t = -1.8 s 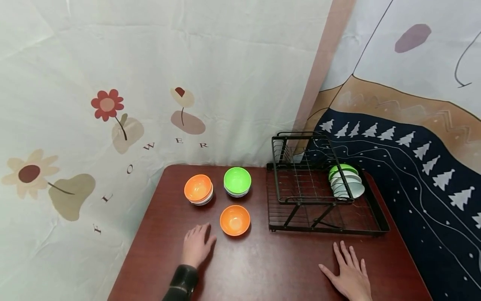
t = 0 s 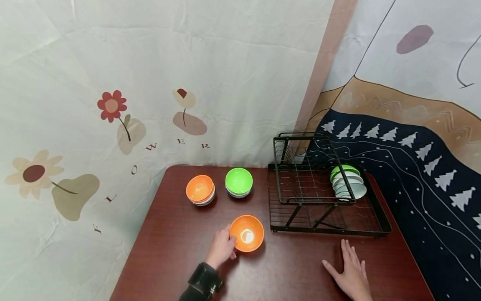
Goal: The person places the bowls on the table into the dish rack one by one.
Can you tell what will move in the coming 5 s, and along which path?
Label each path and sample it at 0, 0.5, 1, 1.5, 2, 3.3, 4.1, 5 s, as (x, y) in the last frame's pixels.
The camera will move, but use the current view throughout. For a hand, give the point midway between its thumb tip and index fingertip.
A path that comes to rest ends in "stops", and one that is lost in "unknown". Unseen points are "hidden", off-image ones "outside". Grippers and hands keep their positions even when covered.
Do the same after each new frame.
orange bowl: (247, 233) (258, 241) (271, 256) (280, 252) (321, 244) (369, 219) (346, 196) (348, 198)
left hand: (235, 232) (248, 238) (260, 252) (259, 244) (224, 245) (223, 250) unknown
right hand: (336, 251) (291, 244) (282, 252) (292, 247) (336, 247) (385, 221) (358, 193) (362, 194)

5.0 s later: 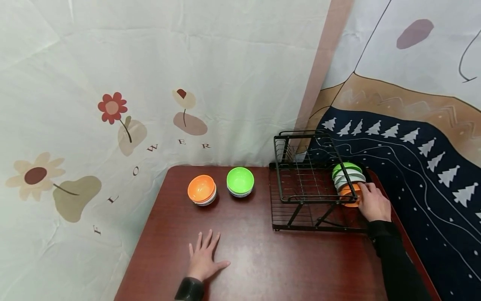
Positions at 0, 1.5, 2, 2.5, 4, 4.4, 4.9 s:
green bowl: (240, 180) (240, 180) (240, 180) (240, 180) (245, 209) (245, 209) (257, 227)
right hand: (364, 192) (335, 254) (333, 258) unknown

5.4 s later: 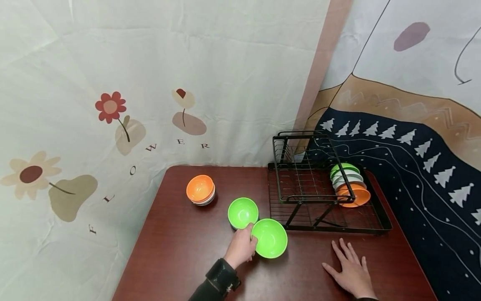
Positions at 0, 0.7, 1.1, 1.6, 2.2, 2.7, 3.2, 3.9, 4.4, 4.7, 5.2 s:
green bowl: (269, 238) (278, 247) (278, 248) (314, 245) (344, 249) (355, 240) (365, 205) (351, 205) (349, 205) (349, 206) (354, 205)
left hand: (257, 235) (266, 245) (266, 243) (243, 248) (218, 252) stops
right hand: (329, 254) (287, 241) (292, 244) (329, 243) (362, 252) (374, 241) (379, 206) (363, 200) (361, 203) (362, 202) (369, 206)

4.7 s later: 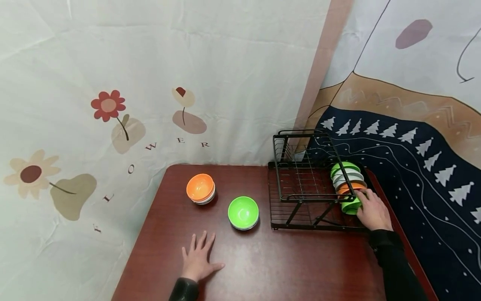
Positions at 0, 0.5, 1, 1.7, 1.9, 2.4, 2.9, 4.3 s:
green bowl: (243, 212) (243, 212) (243, 212) (243, 212) (243, 212) (243, 212) (244, 212) (253, 229)
right hand: (363, 201) (370, 206) (355, 231) (328, 253) stops

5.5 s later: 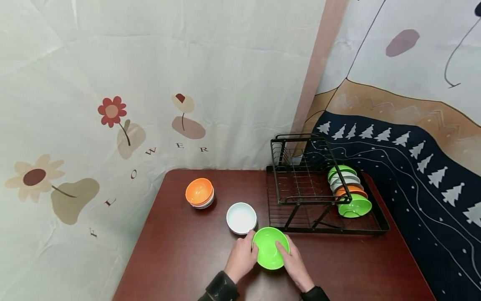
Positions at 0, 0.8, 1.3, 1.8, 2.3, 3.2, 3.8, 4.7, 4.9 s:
green bowl: (271, 247) (284, 243) (318, 246) (326, 242) (362, 219) (352, 212) (352, 215) (360, 215) (360, 215)
left hand: (257, 244) (252, 233) (221, 242) stops
right hand: (280, 238) (299, 235) (335, 241) (345, 237) (380, 217) (361, 212) (364, 213) (323, 255) (318, 259)

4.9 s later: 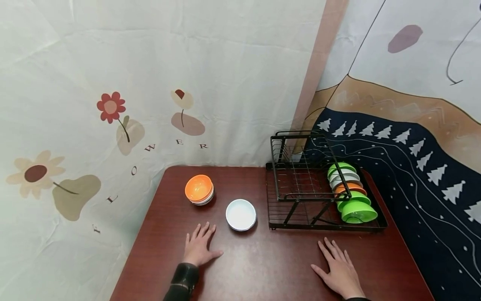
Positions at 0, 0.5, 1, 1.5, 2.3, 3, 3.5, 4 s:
white bowl: (240, 214) (240, 214) (243, 214) (238, 212) (263, 238) (268, 242) (275, 247) (280, 245)
right hand: (317, 256) (317, 256) (317, 257) (316, 256) (316, 257) (301, 239) (286, 243) (293, 241)

